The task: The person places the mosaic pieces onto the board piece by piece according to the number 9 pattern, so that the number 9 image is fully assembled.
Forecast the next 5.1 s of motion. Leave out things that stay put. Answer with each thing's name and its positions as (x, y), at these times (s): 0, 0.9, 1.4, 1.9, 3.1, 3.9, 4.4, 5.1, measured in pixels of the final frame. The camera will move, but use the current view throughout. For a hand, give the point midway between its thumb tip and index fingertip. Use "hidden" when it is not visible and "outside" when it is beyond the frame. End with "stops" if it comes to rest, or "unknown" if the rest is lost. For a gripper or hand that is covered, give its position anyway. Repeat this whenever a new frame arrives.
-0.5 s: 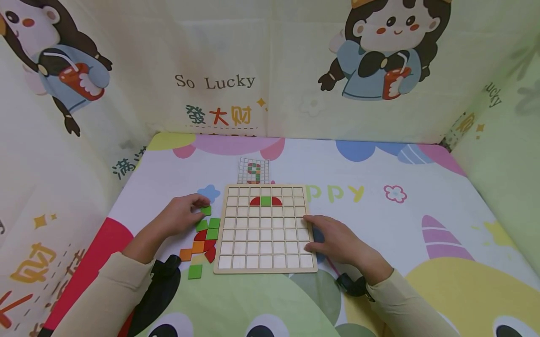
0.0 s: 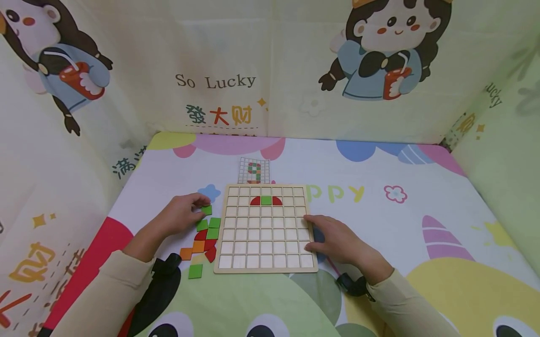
green square tile: (207, 210) (212, 207) (224, 206) (233, 207) (251, 208) (253, 210) stops
left hand: (204, 210) (211, 206) (223, 206) (233, 207) (252, 207) stops

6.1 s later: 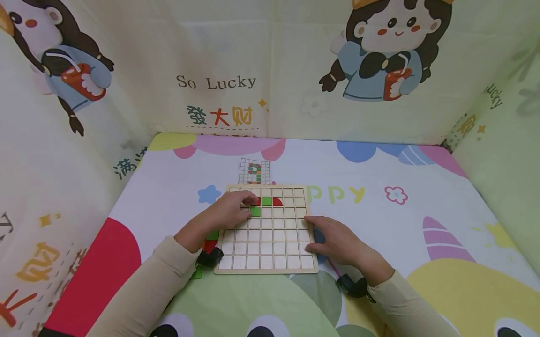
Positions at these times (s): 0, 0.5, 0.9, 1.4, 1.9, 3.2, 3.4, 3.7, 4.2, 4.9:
green square tile: hidden hidden (216, 224) (216, 224) (216, 224) (215, 218) (214, 217) (214, 215) (221, 213) (234, 212)
left hand: (254, 209) (242, 206) (230, 208) (218, 212) (214, 219) (213, 218) (213, 217) (214, 216) (219, 213) (235, 212)

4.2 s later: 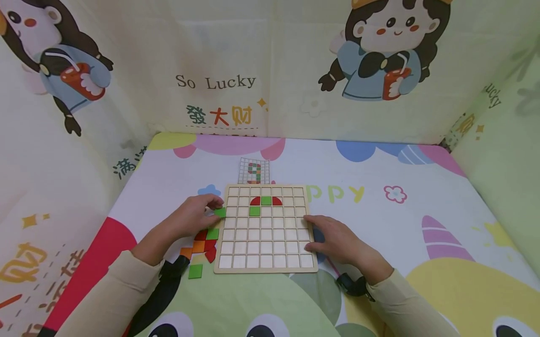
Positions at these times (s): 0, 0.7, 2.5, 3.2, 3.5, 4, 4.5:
green square tile: (220, 213) (234, 212) (267, 209) (271, 210) (273, 211) stops
left hand: (219, 213) (234, 212) (268, 210) (272, 210) (274, 211) stops

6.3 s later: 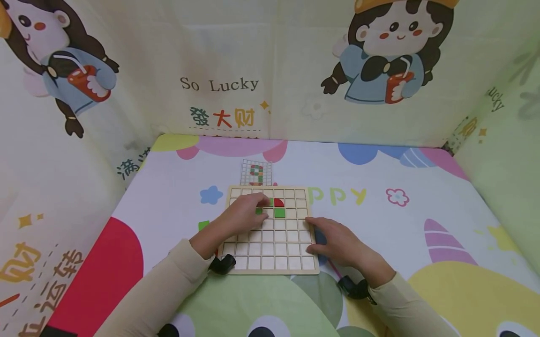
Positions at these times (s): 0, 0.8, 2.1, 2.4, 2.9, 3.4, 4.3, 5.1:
green square tile: (203, 225) (203, 225) (203, 225) (203, 225) (203, 226) (202, 226) (201, 221) (213, 216)
left hand: (269, 212) (247, 213) (216, 222) (208, 225) (204, 228) (201, 231) (200, 225) (212, 220)

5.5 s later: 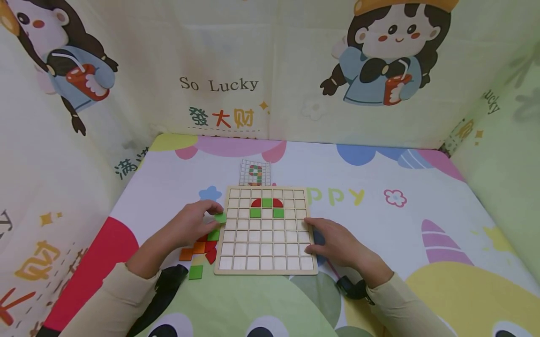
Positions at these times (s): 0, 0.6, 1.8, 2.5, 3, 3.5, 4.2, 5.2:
green square tile: (220, 218) (233, 217) (250, 217) (259, 218) (264, 218) (268, 220) (273, 221) (275, 223)
left hand: (220, 221) (233, 220) (251, 220) (259, 220) (265, 220) (268, 221) (273, 223) (275, 223)

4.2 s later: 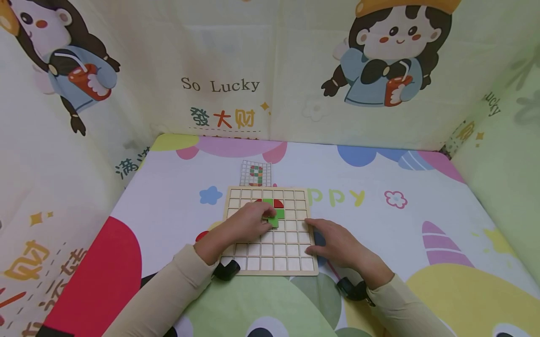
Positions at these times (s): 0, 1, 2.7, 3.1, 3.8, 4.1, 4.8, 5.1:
left hand: (273, 223) (276, 224) (281, 225) (277, 222) (258, 216) (247, 214) (224, 218) (218, 223)

